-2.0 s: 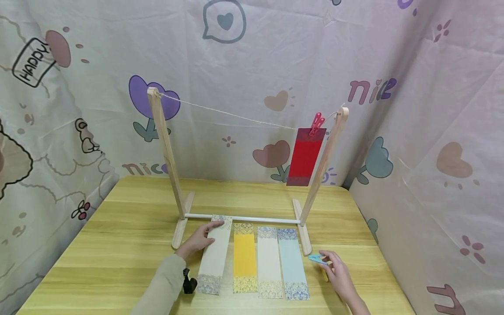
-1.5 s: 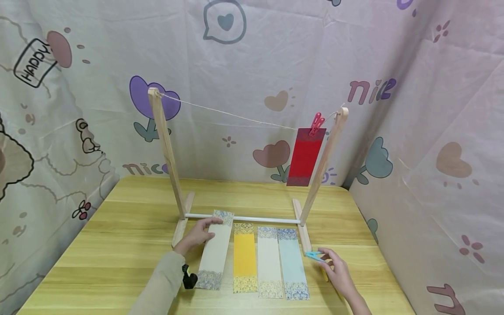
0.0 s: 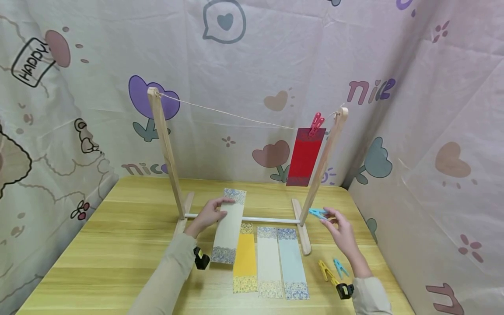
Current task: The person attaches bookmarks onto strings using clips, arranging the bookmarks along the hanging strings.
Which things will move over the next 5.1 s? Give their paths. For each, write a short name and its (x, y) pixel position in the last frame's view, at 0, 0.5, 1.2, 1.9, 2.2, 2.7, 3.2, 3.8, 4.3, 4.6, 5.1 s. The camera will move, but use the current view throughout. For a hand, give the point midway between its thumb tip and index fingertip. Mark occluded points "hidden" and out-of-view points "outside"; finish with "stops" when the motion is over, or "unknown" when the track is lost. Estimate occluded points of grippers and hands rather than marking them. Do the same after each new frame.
cream bookmark with patterned ends: (229, 227) (233, 219) (240, 211) (247, 202) (250, 198) (255, 194) (260, 185) (264, 176) (264, 174) (265, 172) (265, 168)
blue clip: (318, 214) (319, 198) (316, 178) (312, 154) (311, 144) (308, 135) (302, 123) (297, 119) (296, 122) (294, 125) (289, 128)
left hand: (225, 208) (229, 201) (236, 194) (242, 185) (245, 182) (251, 177) (256, 168) (261, 160) (262, 158) (263, 157) (264, 154)
right hand: (320, 217) (322, 201) (318, 181) (315, 156) (313, 146) (310, 133) (303, 120) (299, 117) (297, 119) (294, 121) (289, 123)

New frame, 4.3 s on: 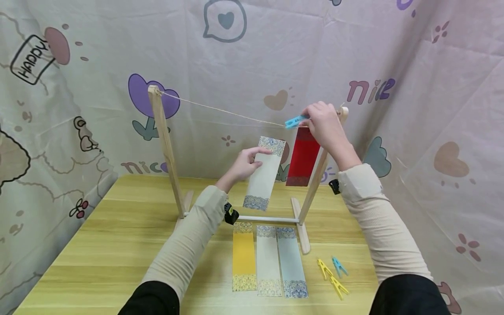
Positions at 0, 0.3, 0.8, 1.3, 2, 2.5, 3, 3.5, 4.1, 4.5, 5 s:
cream bookmark with patterned ends: (264, 173) (265, 171) (265, 167) (269, 165) (266, 165) (270, 164) (279, 162) stops
blue clip: (296, 122) (294, 124) (289, 127) (287, 130) stops
left hand: (262, 158) (263, 156) (264, 153) (269, 151) (267, 152) (268, 154) (264, 154) (255, 161) (248, 171) (246, 180) (244, 186)
right hand: (297, 118) (294, 120) (289, 123) (287, 124) (283, 129) (279, 125) (281, 126) (293, 135) (304, 153) (310, 163) (315, 172)

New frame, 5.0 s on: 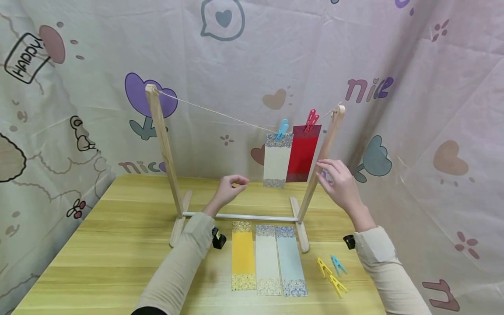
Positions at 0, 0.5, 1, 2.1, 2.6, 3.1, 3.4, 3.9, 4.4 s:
left hand: (242, 185) (240, 193) (238, 202) (236, 216) (235, 222) (239, 231) (239, 235) (239, 239) (239, 244)
right hand: (314, 171) (314, 181) (312, 193) (308, 218) (307, 228) (309, 240) (309, 246) (312, 255) (315, 264)

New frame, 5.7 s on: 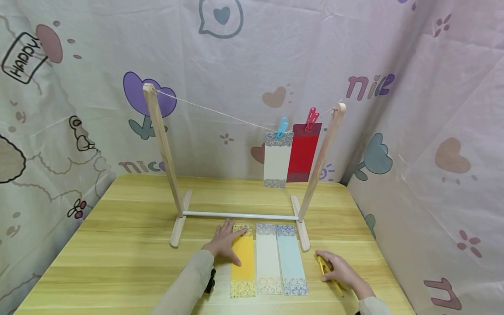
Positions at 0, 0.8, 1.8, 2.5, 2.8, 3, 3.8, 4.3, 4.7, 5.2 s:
yellow bookmark with patterned ends: (243, 260) (243, 259) (243, 267) (244, 263) (242, 263) (242, 263) (238, 256) (238, 252) (237, 248) (236, 243)
yellow clip: (323, 264) (321, 264) (320, 262) (317, 254) (317, 253) (318, 253) (320, 249) (317, 241) (313, 235) (309, 227)
left hand: (239, 249) (239, 247) (236, 244) (236, 243) (237, 242) (236, 240) (233, 237) (233, 232) (232, 228) (231, 224)
right hand: (315, 268) (312, 267) (312, 265) (314, 257) (316, 256) (316, 256) (315, 252) (315, 244) (312, 238) (308, 229)

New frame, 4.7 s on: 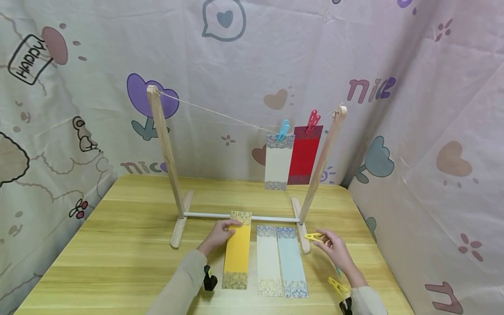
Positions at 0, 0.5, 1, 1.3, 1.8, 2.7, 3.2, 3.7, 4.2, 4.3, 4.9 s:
yellow bookmark with patterned ends: (238, 249) (237, 244) (237, 240) (237, 237) (237, 233) (238, 224) (240, 217) (240, 210) (242, 203) (243, 202) (240, 194)
yellow clip: (314, 237) (310, 229) (307, 222) (305, 215) (300, 206) (295, 193) (291, 186) (289, 177) (284, 163) (283, 160) (279, 150)
left hand: (233, 230) (232, 225) (232, 221) (233, 219) (233, 216) (234, 206) (236, 200) (237, 194) (237, 187) (237, 185) (235, 178)
right hand: (313, 240) (309, 231) (306, 224) (303, 218) (299, 208) (293, 195) (290, 188) (288, 178) (284, 164) (283, 162) (277, 150)

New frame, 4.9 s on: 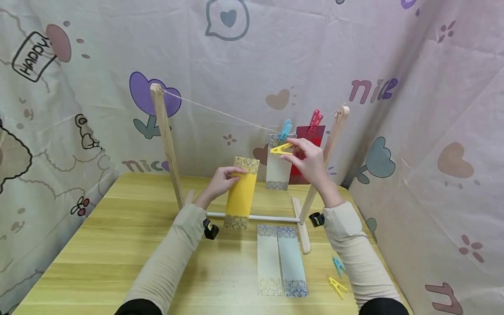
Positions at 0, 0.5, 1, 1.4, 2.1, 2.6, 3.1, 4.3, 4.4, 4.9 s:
yellow bookmark with patterned ends: (241, 193) (244, 188) (244, 183) (245, 181) (245, 177) (246, 174) (247, 171) (246, 166) stops
yellow clip: (281, 150) (278, 139) (274, 128) (271, 124) (268, 120) (263, 124) (262, 126) (259, 129) stops
left hand: (237, 177) (240, 172) (240, 167) (240, 165) (240, 162) (240, 159) (242, 155) (243, 151) stops
right hand: (279, 149) (276, 138) (273, 127) (268, 122) (268, 115) (261, 121) (260, 122) (255, 127) (255, 127) (256, 121)

